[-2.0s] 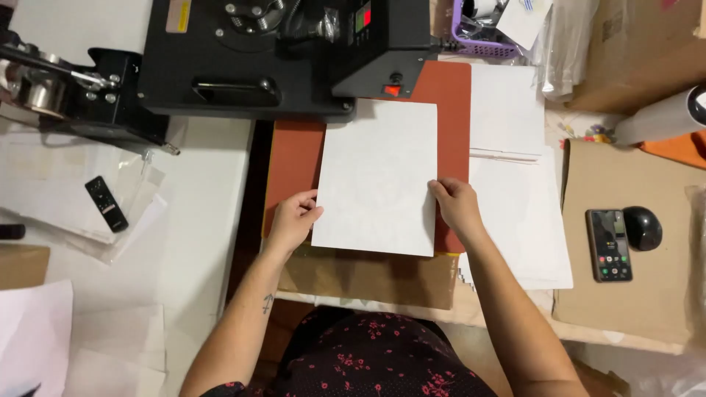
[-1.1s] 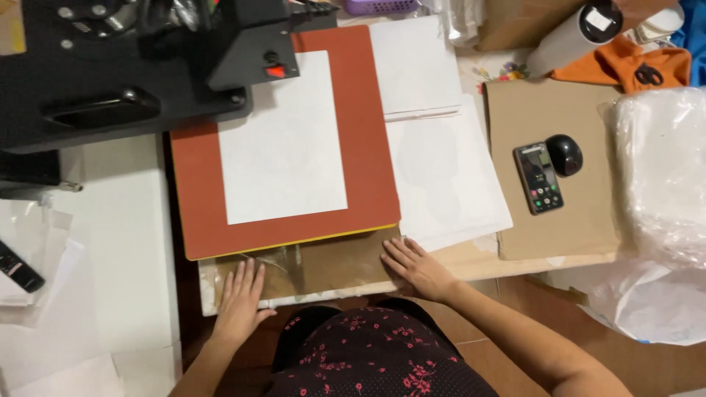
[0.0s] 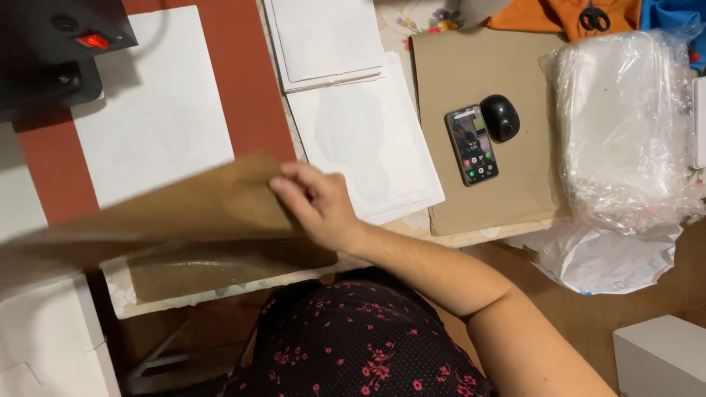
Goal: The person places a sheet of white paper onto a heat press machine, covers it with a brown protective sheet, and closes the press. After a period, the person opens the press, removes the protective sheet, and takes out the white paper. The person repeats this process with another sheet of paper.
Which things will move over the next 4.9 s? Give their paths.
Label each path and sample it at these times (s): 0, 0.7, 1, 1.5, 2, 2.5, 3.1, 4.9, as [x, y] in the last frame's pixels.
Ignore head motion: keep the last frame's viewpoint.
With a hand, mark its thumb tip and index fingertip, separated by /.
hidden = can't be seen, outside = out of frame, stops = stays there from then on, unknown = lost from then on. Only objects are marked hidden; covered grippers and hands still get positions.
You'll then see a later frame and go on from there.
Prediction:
brown protective sheet: [165, 215] [181, 199] [193, 200] [173, 164] [173, 150] [148, 151] [172, 138] hidden
black heat press top plate with lever: [46, 57] [46, 57] [46, 57] [46, 57] [46, 57] [46, 57] outside [199, 84]
left hand: [64, 291]/[58, 283] [102, 286]/[105, 279] [125, 287]/[129, 288] [73, 295]/[75, 286] [51, 265]/[39, 247] [63, 266]/[51, 249] outside outside
right hand: [277, 189]/[274, 183] [257, 84]/[257, 89] [262, 66]/[263, 68] outside/[255, 2] [261, 4]/outside outside outside unknown

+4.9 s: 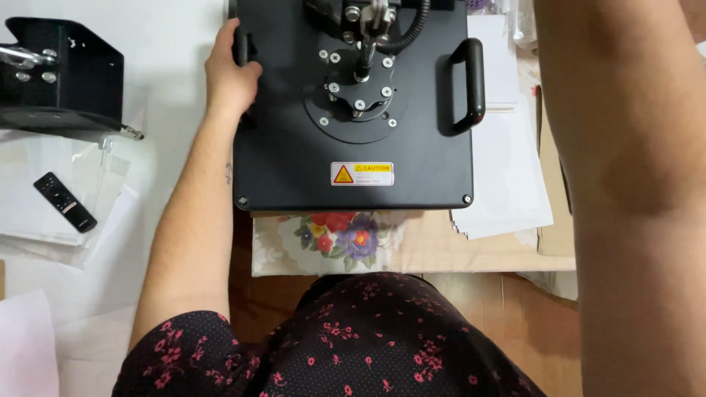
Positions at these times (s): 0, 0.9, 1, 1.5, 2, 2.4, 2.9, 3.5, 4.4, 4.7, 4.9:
black heat press top plate with lever: [353, 94] [354, 99] [354, 99] [354, 99] [345, 98] [349, 97] [348, 99] [354, 105] [350, 103] [350, 100] [337, 102]
left hand: [251, 66]/[236, 20] [252, 68]/[240, 21] [252, 69]/[241, 22] [253, 65]/[243, 20] [247, 71]/[236, 25] [253, 76]/[241, 30] [254, 76]/[246, 31] [256, 79]/[249, 38] [264, 73]/[243, 33] [258, 66]/[239, 32] [251, 63]/[233, 36]

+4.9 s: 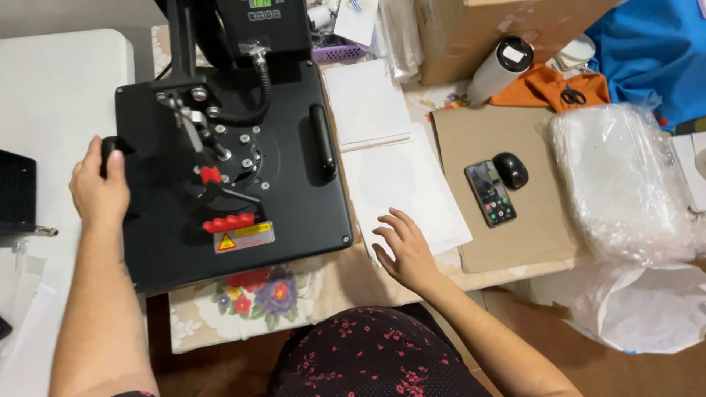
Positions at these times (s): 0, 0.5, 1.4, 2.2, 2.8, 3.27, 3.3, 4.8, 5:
left hand: [115, 159]/[95, 139] [149, 346]/[150, 341] [126, 163]/[94, 138] [122, 149]/[104, 140] [116, 144]/[104, 139] [117, 143]/[107, 136] [117, 143]/[103, 132] [116, 143]/[105, 141] [117, 143]/[107, 141]
right hand: [374, 245]/[375, 234] [418, 227]/[416, 218] [292, 134]/[305, 105] [296, 130]/[304, 109] [303, 121]/[309, 111] [304, 123]/[312, 105] [304, 124]/[312, 108] stops

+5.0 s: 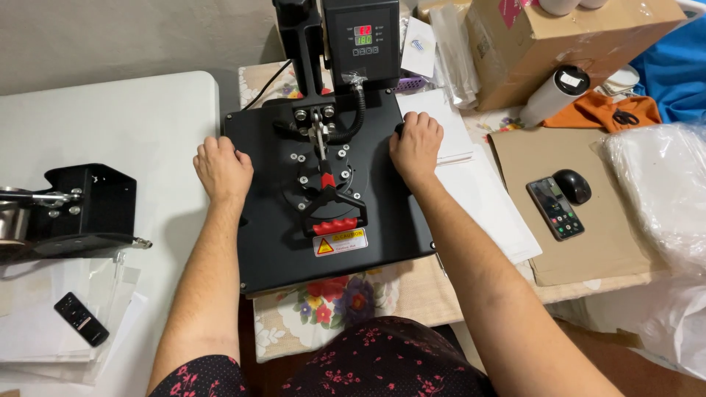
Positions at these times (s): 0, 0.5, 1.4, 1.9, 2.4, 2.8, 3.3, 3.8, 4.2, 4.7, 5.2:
left hand: [236, 156]/[230, 153] [237, 154]/[229, 150] [236, 156]/[228, 152] [233, 154]/[225, 149] [237, 154]/[231, 152] [237, 154]/[231, 151] [236, 154]/[233, 153] [249, 172]/[233, 150] [239, 167]/[221, 152] [247, 167]/[228, 163] [246, 169]/[242, 170]

